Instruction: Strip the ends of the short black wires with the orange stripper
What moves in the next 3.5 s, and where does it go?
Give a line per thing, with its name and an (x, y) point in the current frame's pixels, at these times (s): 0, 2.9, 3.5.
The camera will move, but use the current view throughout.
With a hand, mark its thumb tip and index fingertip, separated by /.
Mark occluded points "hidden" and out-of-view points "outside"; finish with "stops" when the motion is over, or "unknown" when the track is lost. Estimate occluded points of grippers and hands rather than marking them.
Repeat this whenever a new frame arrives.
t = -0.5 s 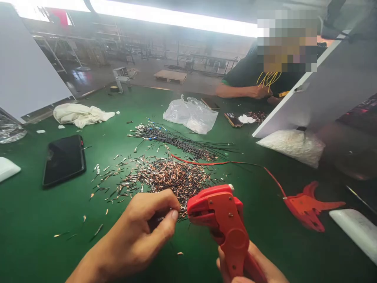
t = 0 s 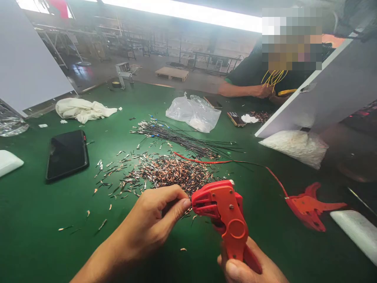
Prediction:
orange wire stripper: (229, 216) (233, 223) (225, 225)
left hand: (187, 200)/(188, 215) (186, 209)/(185, 214) (182, 207)/(182, 220)
right hand: (229, 266)/(238, 279) outside (243, 282)/outside

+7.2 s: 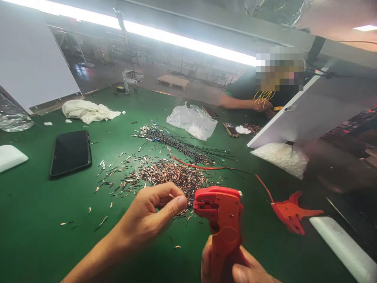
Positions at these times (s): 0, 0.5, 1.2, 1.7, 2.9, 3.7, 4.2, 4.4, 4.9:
orange wire stripper: (227, 222) (227, 224) (225, 222) (223, 213) (228, 204) (221, 192) (226, 192) (229, 198) (226, 209)
short black wire: (189, 201) (190, 207) (189, 206) (189, 202) hidden (190, 177) (181, 176) (185, 177) (187, 189)
left hand: (186, 201)/(181, 215) (188, 205)/(183, 222) (187, 204)/(181, 219) (186, 200)/(176, 216) (256, 242)/(238, 226) (180, 181)/(190, 181) (177, 177)/(181, 182) (180, 176)/(181, 185) (188, 187)/(180, 197)
right hand: (235, 276)/(210, 282) (229, 280)/(220, 276) (228, 274)/(224, 280) (229, 246)/outside (221, 227)/(226, 246) (219, 228)/(217, 246) (229, 228)/(207, 219) (234, 227)/(212, 222) (232, 230)/(198, 227)

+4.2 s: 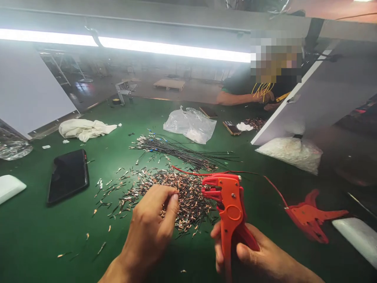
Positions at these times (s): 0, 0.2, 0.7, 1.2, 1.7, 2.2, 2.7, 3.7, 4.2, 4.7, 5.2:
orange wire stripper: (230, 206) (235, 213) (233, 226) (230, 226) (224, 228) (224, 229) (224, 233) (228, 229) (229, 228) (230, 229) (231, 230)
short black wire: (179, 193) (182, 195) (184, 211) (190, 213) (189, 223) (187, 222) (183, 227) (192, 226) (189, 211) (195, 214) (193, 217)
left hand: (174, 196)/(179, 200) (177, 195)/(179, 203) (185, 210)/(177, 221) (186, 210)/(179, 223) (184, 220)/(175, 230) (187, 221)/(175, 230) (181, 226)/(181, 233) (189, 226)/(184, 245) (187, 209)/(181, 227) (194, 210)/(188, 229) (191, 216)/(186, 237)
right hand: (237, 253)/(213, 239) (243, 251)/(218, 243) (241, 255)/(204, 248) (249, 245)/(210, 258) (239, 267)/outside (233, 274)/outside (229, 274)/outside (244, 275)/outside (247, 272)/outside (248, 278)/outside outside

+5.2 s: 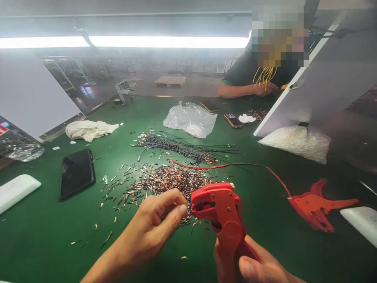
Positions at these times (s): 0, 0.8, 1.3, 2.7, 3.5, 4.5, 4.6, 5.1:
orange wire stripper: (227, 219) (229, 223) (224, 218) (236, 186) (222, 191) (229, 201) (228, 198) (249, 180)
short black wire: (188, 206) (189, 212) (187, 212) (232, 227) hidden (236, 263) (232, 259) (241, 234)
left hand: (186, 205)/(182, 224) (189, 210)/(180, 231) (186, 211)/(185, 223) (214, 212)/(219, 219) (236, 257)/(235, 268) (227, 256)/(222, 273) (224, 254)/(222, 268) (231, 231)/(228, 236)
right hand: (240, 270)/outside (240, 278)/outside (224, 259)/outside (239, 211)/(229, 210) (232, 210)/(215, 208) (235, 227)/(211, 225) (234, 225)/(209, 221) (236, 197)/(225, 187)

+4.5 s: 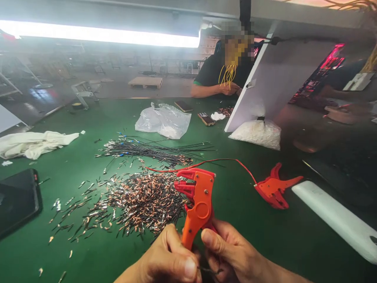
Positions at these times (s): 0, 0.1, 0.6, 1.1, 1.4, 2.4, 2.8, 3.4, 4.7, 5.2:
orange wire stripper: (200, 203) (200, 199) (217, 178) (216, 179) (207, 189) (204, 217) (207, 220) (202, 223) (207, 217) (202, 216)
short black wire: (206, 270) (203, 266) (208, 238) (212, 263) (160, 196) (154, 209) (152, 213) (156, 218) (162, 205) (162, 203)
left hand: (193, 269)/outside (191, 267)/(193, 281) (197, 239)/(198, 243) (206, 256)/(206, 257) (155, 194)/(158, 203) (151, 206)/(141, 231) (147, 209)/(136, 233) (153, 218)/(137, 236) (157, 204)/(151, 225) (157, 203)/(157, 214)
right hand: (205, 230)/(185, 232) (204, 229)/(183, 228) (205, 198)/(197, 188) (211, 223)/(200, 183) (217, 251)/(195, 212) outside/(196, 270) outside/(194, 277) outside/(179, 274) outside/(209, 280) unknown

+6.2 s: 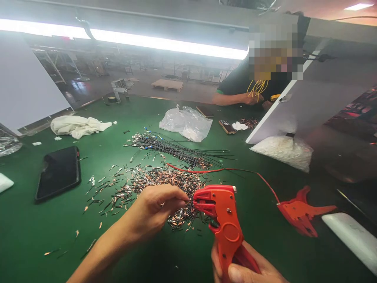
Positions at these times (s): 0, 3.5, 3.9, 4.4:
orange wire stripper: (226, 220) hidden (255, 189) (257, 187)
left hand: (182, 201)/(186, 208) (225, 224)/(212, 195) (182, 189)/(203, 187) (194, 188)/(197, 197)

